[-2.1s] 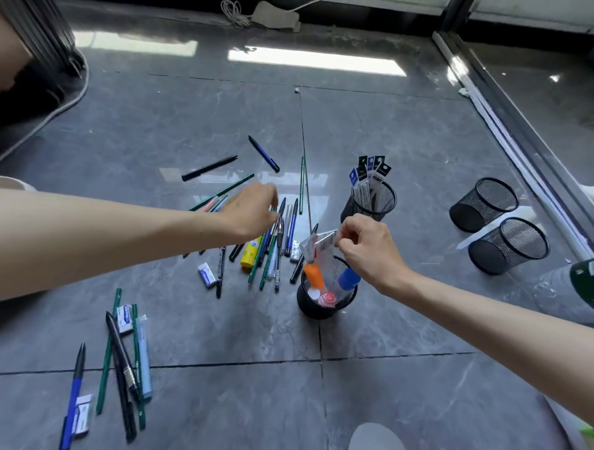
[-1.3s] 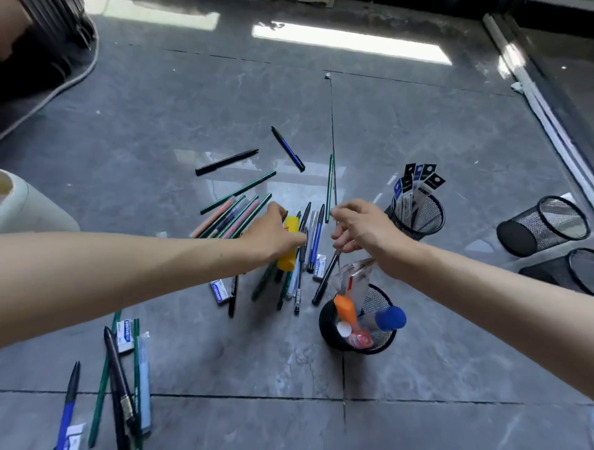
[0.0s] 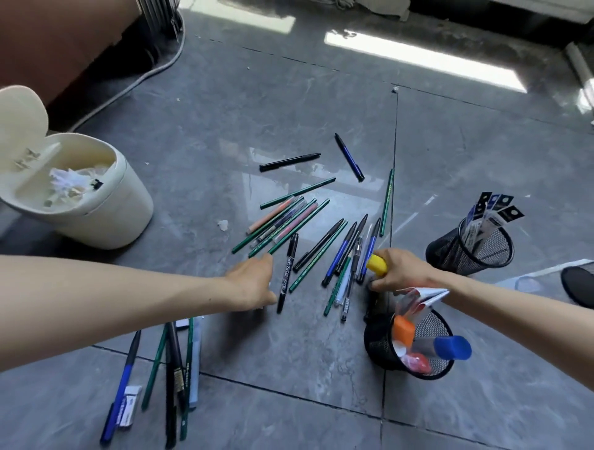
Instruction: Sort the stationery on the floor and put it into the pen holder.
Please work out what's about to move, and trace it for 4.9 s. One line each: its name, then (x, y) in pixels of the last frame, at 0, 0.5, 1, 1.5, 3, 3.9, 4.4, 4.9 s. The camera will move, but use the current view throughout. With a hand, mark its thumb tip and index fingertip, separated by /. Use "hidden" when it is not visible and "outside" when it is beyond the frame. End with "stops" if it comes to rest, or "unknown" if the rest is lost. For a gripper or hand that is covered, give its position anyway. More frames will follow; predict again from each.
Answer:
yellow glue stick: (377, 265) (415, 226) (330, 260) (315, 284) (170, 301) (247, 313) (479, 316) (512, 318)
white and blue eraser: (258, 273) (240, 256) hidden hidden hidden hidden hidden hidden
white and blue eraser: hidden (383, 233) (318, 269) (308, 296) hidden hidden hidden hidden
left hand: (267, 292)/(264, 277) (265, 247)/(244, 255) (209, 217)/(198, 220) (223, 223)/(217, 225) (140, 394)/(116, 373) (214, 349)/(212, 329) (414, 335)/(410, 301) (492, 339)/(458, 334)
right hand: (371, 285)/(377, 272) (373, 223)/(376, 225) (294, 263)/(287, 257) (284, 292)/(275, 283) (182, 320)/(181, 300) (215, 323)/(210, 312) (402, 287)/(410, 294) (437, 276)/(444, 294)

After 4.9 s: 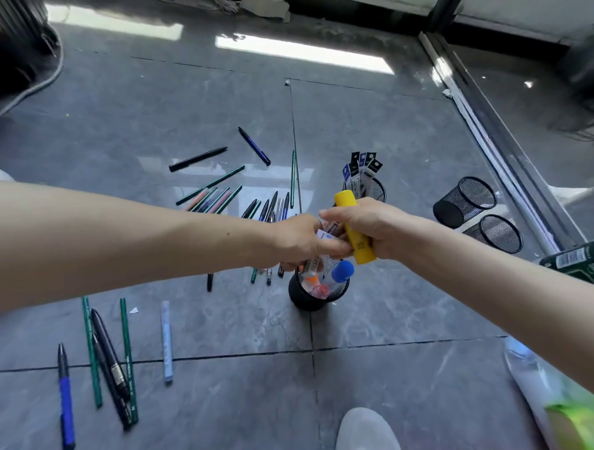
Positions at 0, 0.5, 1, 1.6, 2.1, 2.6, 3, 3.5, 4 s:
yellow glue stick: (355, 227) (370, 211) (333, 261) stops
white and blue eraser: hidden hidden hidden hidden (353, 256) (373, 320) (373, 320) (371, 304) hidden
left hand: (354, 249)/(335, 254) (336, 225)/(313, 230) (323, 228)/(304, 231) (324, 240)/(308, 238) (349, 275)/(334, 256) (341, 272)/(339, 258) (342, 274)/(335, 267) (358, 275)/(353, 261) (337, 253)/(336, 249)
right hand: (316, 217)/(323, 230) (338, 179)/(346, 208) (321, 225)/(333, 233) (313, 262)/(331, 250) (333, 280)/(328, 259) (361, 281)/(337, 257) (350, 327)/(367, 324) (352, 296)/(351, 305) (356, 277)/(357, 278)

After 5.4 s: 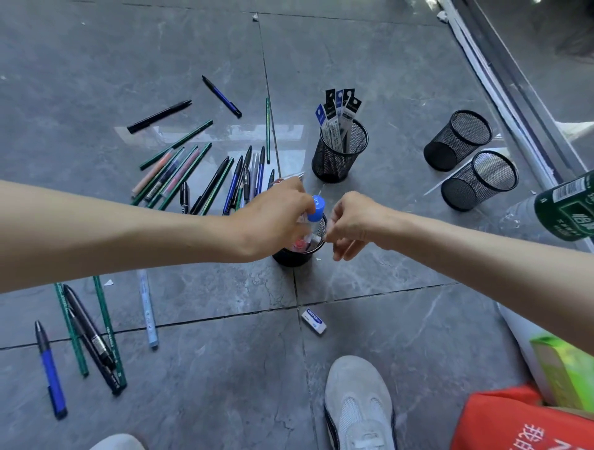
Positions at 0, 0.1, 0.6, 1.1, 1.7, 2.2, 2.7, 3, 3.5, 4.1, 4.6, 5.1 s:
yellow glue stick: (295, 214) (295, 214) (295, 214) (295, 214) (295, 214) (295, 214) (295, 214) (295, 214) (326, 187) (392, 166) (393, 159) (393, 159)
mesh pen holder with glue and supplies: (300, 246) (300, 246) (300, 246) (300, 246) (300, 246) (300, 246) (298, 240) (294, 242) (321, 218) (374, 194) (368, 186) (368, 186)
black mesh pen holder: (479, 180) (479, 180) (479, 180) (479, 180) (479, 180) (479, 180) (479, 180) (479, 180) (479, 180) (479, 180) (487, 171) (467, 198)
clear plastic packet: (288, 184) (288, 184) (288, 184) (288, 184) (288, 184) (288, 184) (288, 184) (288, 184) (311, 160) (390, 141) (392, 136) (392, 136)
white and blue eraser: (314, 321) (314, 321) (309, 312) (328, 231) (308, 225) hidden hidden hidden hidden hidden hidden hidden
left hand: (308, 225)/(308, 215) (293, 227)/(300, 219) (279, 238)/(287, 236) (271, 225)/(288, 227) (295, 215)/(293, 221) (301, 239)/(292, 232) (291, 228)/(281, 223) (288, 222)/(287, 224) (301, 208)/(298, 188) (355, 200)/(360, 183) (351, 202)/(352, 182) (339, 208)/(341, 192)
right hand: (325, 237)/(330, 236) (330, 257)/(339, 257) (315, 319)/(322, 307) (323, 237)/(340, 242) (309, 227)/(326, 226) (304, 231)/(312, 234) (312, 229)/(320, 208) (303, 237)/(303, 234) (348, 212)/(332, 205) (397, 194)/(390, 187) (443, 184)/(445, 181) (453, 193)/(445, 199)

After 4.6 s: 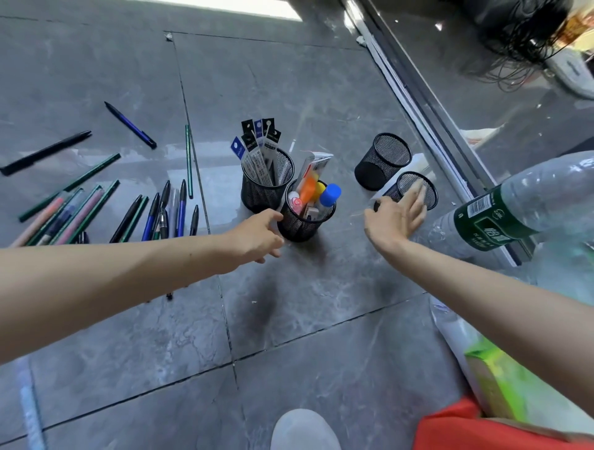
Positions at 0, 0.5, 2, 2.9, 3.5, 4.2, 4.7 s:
black mesh pen holder: (408, 195) (394, 223) (11, 368) stops
light blue pen: (30, 405) (30, 405) (28, 388) (67, 368) outside (66, 379) (82, 373)
blue pen with black grip: outside outside outside outside outside (49, 397) (66, 389)
left hand: (281, 238)/(282, 215) (269, 246)/(271, 226) (38, 355)/(12, 378) outside outside outside outside
right hand: (372, 208)/(374, 204) (381, 218)/(376, 223) (39, 363)/(39, 347) (31, 383)/(17, 402) outside (5, 386)/outside (25, 382)/(12, 409)

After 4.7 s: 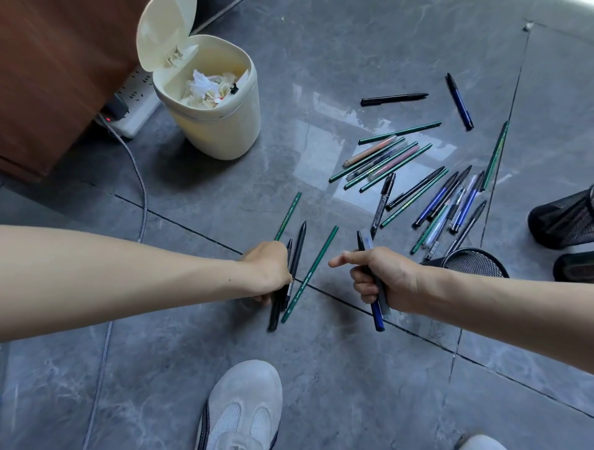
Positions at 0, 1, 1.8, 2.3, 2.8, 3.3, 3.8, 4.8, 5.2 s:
light blue pen: (379, 278) hidden (410, 274) (407, 261) (403, 266) (387, 208) (423, 177) hidden hidden
blue pen with black grip: (371, 282) (389, 279) hidden hidden hidden hidden hidden hidden hidden
pair of black pens: (289, 276) (343, 255) (426, 316) (414, 299) (422, 317) (398, 250) (434, 215) (522, 199) (515, 200)
black marker with white lettering: (382, 206) (382, 206) (382, 206) (382, 206) (382, 206) (382, 206) (382, 206) (465, 179) (481, 202)
left hand: (284, 271)/(275, 282) (359, 240)/(345, 249) (370, 240)/(369, 225) (374, 235)/(366, 228) (357, 211)/(352, 210) (226, 60)/(232, 66) (291, 93)/(288, 96) (469, 186)/(454, 195) (391, 153)/(385, 156)
right hand: (342, 257)/(330, 268) (360, 222)/(352, 253) (372, 278)/(376, 295) (369, 265)/(367, 278) (365, 279)/(359, 292) (352, 231)/(354, 239) (387, 202)/(389, 204) (459, 163)/(462, 182) (463, 172)/(464, 185)

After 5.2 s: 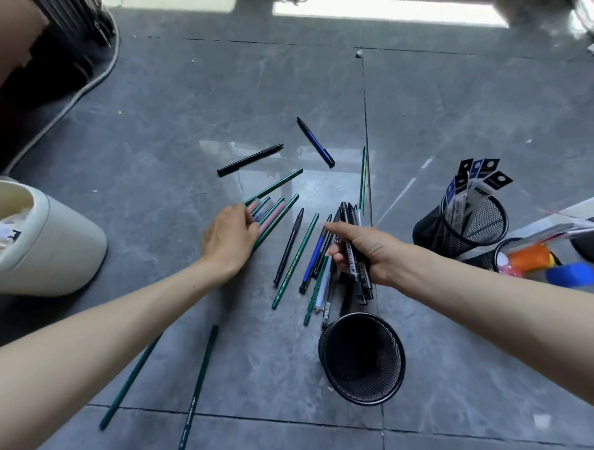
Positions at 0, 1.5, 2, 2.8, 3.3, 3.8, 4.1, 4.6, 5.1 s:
pair of black pens: (355, 258) (357, 262) (359, 264) (359, 274) (385, 262) (362, 284) (357, 295) (359, 330) (361, 342)
peach pen: hidden (352, 234) (367, 265) (366, 266) (379, 271) (362, 308) (361, 312) (367, 360) (376, 361)
pink pen: (272, 216) (272, 216) (277, 224) (368, 253) (358, 289) (350, 315) (347, 309) (344, 345) (340, 351)
left hand: (253, 222)/(248, 226) (354, 238)/(357, 246) (267, 234)/(260, 236) (346, 230)/(354, 230) (371, 294)/(354, 272) (356, 336)/(346, 325) (359, 340)/(347, 329) (358, 324)/(348, 323) (300, 204)/(293, 203)
right hand: (321, 225)/(328, 237) (328, 207)/(323, 228) (331, 254)/(339, 254) (335, 204)/(340, 233) (342, 244)/(345, 254) (312, 301)/(336, 299) (319, 318)/(328, 319) (329, 319)/(346, 313) (357, 210)/(351, 230)

